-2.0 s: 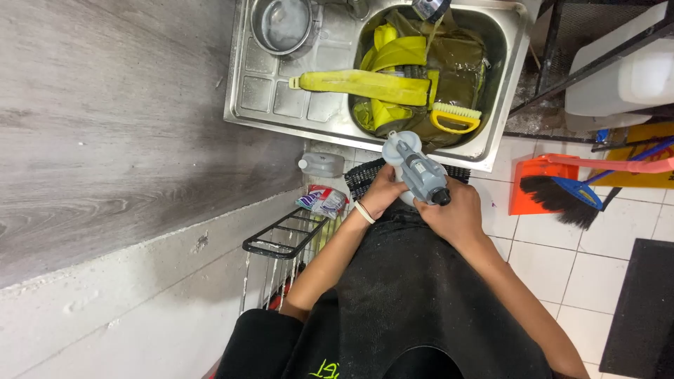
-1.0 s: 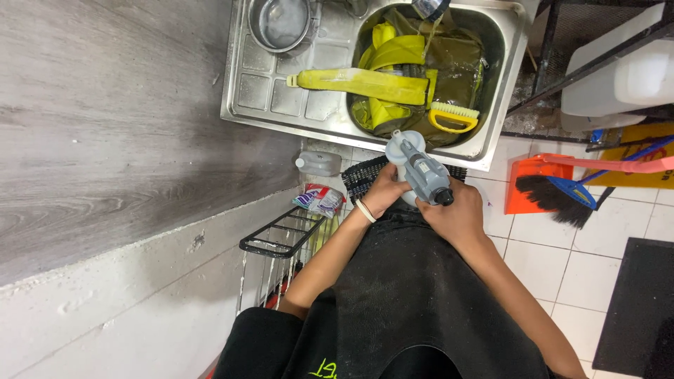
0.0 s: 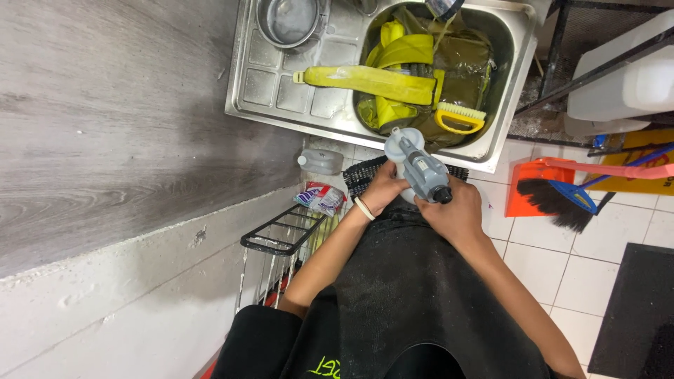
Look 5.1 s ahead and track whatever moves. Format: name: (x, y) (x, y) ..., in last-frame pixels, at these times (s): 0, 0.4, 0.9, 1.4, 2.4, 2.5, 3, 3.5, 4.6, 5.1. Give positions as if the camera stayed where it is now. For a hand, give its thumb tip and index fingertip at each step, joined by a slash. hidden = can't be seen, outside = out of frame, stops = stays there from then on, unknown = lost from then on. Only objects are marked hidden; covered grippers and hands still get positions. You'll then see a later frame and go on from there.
gray spray gun with white bottle: (419, 166) (419, 166) (417, 166) (417, 167) (400, 168) (402, 167) (406, 168) (402, 167) stops
left hand: (422, 178)/(412, 153) (421, 179)/(411, 154) (420, 175)/(408, 151) (419, 177)/(408, 152) (405, 177)/(393, 154) (406, 178)/(395, 154) (409, 180)/(398, 154) (408, 178)/(398, 154) stops
right hand: (420, 192)/(436, 194) (422, 191)/(435, 193) (421, 194)/(433, 190) (418, 193)/(432, 191) (401, 193)/(415, 197) (404, 193)/(417, 200) (406, 192)/(419, 201) (403, 191)/(417, 201) (398, 189)/(410, 186) (400, 189)/(415, 191)

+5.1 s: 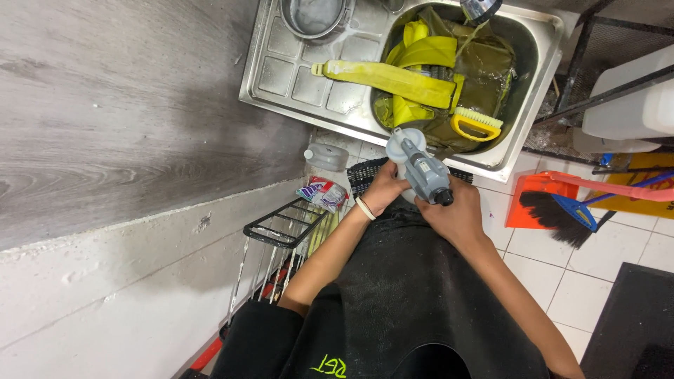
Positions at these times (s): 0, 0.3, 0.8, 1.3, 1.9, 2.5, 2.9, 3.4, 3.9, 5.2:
gray spray gun with white bottle: (420, 167) (421, 169) (414, 168) (446, 174) (425, 193) (434, 198) (434, 196) (439, 193) (442, 192) (412, 179)
left hand: (422, 180)/(410, 153) (423, 180)/(410, 153) (416, 179)/(404, 155) (398, 183)/(411, 149) (405, 160)/(414, 167) (416, 162)/(422, 169) (417, 164)/(423, 170) (417, 163)/(423, 169) (420, 163)/(426, 169) (394, 159)/(402, 163)
right hand: (419, 193)/(434, 195) (422, 191)/(437, 203) (415, 192)/(429, 198) (444, 191)/(447, 181) (422, 217)/(434, 218) (429, 220)/(445, 226) (432, 220)/(448, 223) (436, 217)/(451, 224) (439, 216)/(454, 222) (409, 202)/(426, 212)

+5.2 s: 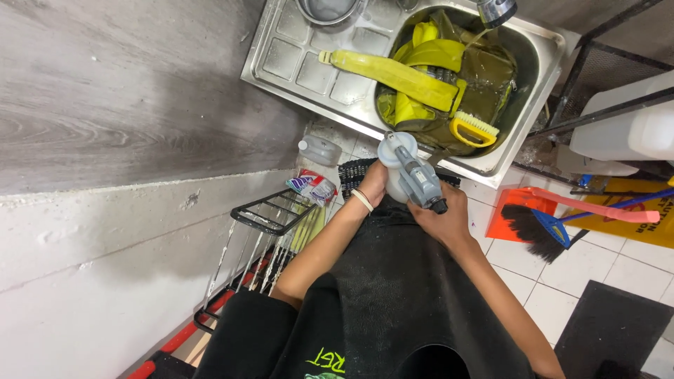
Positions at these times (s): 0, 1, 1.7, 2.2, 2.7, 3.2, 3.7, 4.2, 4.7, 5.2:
gray spray gun with white bottle: (412, 173) (480, 173) (490, 152) (489, 153) (491, 153) (495, 150) (492, 150) stops
olive backpack with lime-yellow straps: (449, 81) (449, 77) (462, 76) (463, 75) stops
left hand: (394, 153)/(401, 159) (376, 59)/(365, 53) (413, 58)/(409, 65) (418, 59)/(413, 62) (415, 64)/(410, 60) (412, 65)/(409, 63) (413, 65)/(409, 68) (427, 60)/(423, 59) (422, 64)/(416, 56) (421, 66)/(416, 58)
right hand: (409, 193)/(426, 204) (483, 193)/(484, 183) (530, 168)/(508, 165) (519, 162)/(506, 160) (483, 184)/(494, 169) (490, 177)/(497, 165) (489, 178)/(493, 170) stops

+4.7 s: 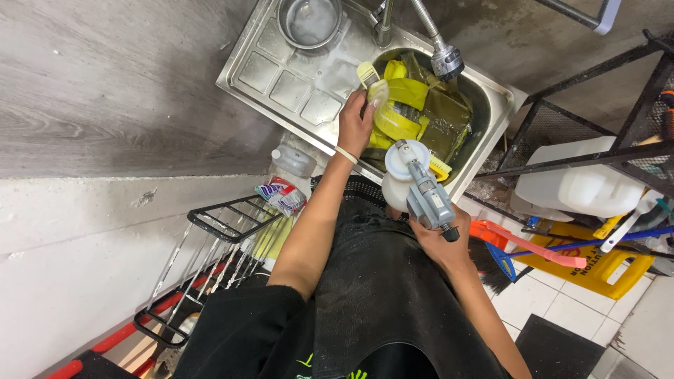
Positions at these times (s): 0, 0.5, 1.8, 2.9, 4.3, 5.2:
gray spray gun with white bottle: (419, 187) (418, 188) (417, 186) (432, 187) outside outside
left hand: (376, 101)/(372, 94) (375, 103)/(372, 95) (379, 104)/(371, 95) (343, 108)/(351, 110) (357, 355)/(366, 351) outside/(335, 370)
right hand: (413, 211)/(418, 208) (413, 211)/(419, 210) (417, 214)/(422, 217) (424, 213)/(431, 210) outside outside

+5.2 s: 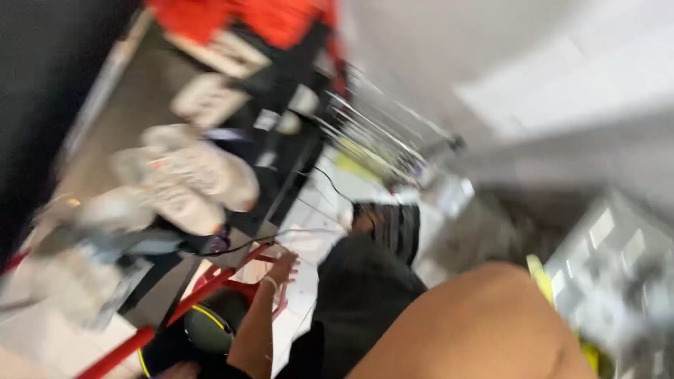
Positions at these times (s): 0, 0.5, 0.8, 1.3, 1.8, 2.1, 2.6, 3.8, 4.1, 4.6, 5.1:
yellow scrub brush: outside outside outside outside outside outside outside (668, 377) outside outside outside
olive backpack with lime-yellow straps: hidden outside outside outside (609, 377) outside (631, 368) outside outside outside outside
left hand: (294, 266)/(300, 264) (405, 235)/(399, 226) (455, 255)/(450, 242) (562, 272)/(553, 261) (654, 290)/(631, 290) outside outside outside outside outside outside

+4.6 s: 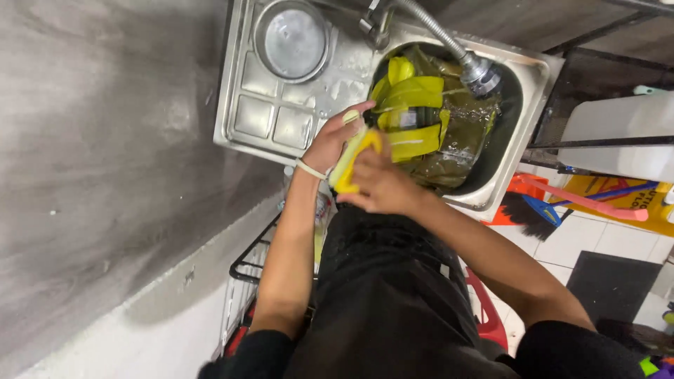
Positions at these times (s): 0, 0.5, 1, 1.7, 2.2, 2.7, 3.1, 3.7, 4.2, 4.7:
yellow scrub brush: (355, 159) (362, 136) (346, 173) (365, 176) (389, 164) (378, 154) (384, 174) (394, 168) (393, 180) (384, 182)
olive backpack with lime-yellow straps: (434, 121) (436, 119) (433, 122) (442, 122) (440, 118) (429, 116) (438, 121) (449, 114) (440, 117) (439, 121)
left hand: (359, 118)/(370, 98) (349, 126)/(360, 103) (356, 153)/(352, 142) (359, 148)/(379, 142) (350, 159)/(362, 160) (337, 161)/(344, 161) (366, 147)/(393, 144) (369, 156)/(396, 154) (383, 180)/(398, 164) (386, 181)/(397, 169)
right hand: (357, 170)/(369, 130) (337, 182)/(353, 164) (324, 200)/(349, 191) (347, 204)/(365, 198) (364, 181)/(386, 176) (359, 173)/(375, 163) (359, 201)/(376, 198) (373, 198)/(387, 192) (376, 213)/(392, 202) (370, 211)/(386, 199)

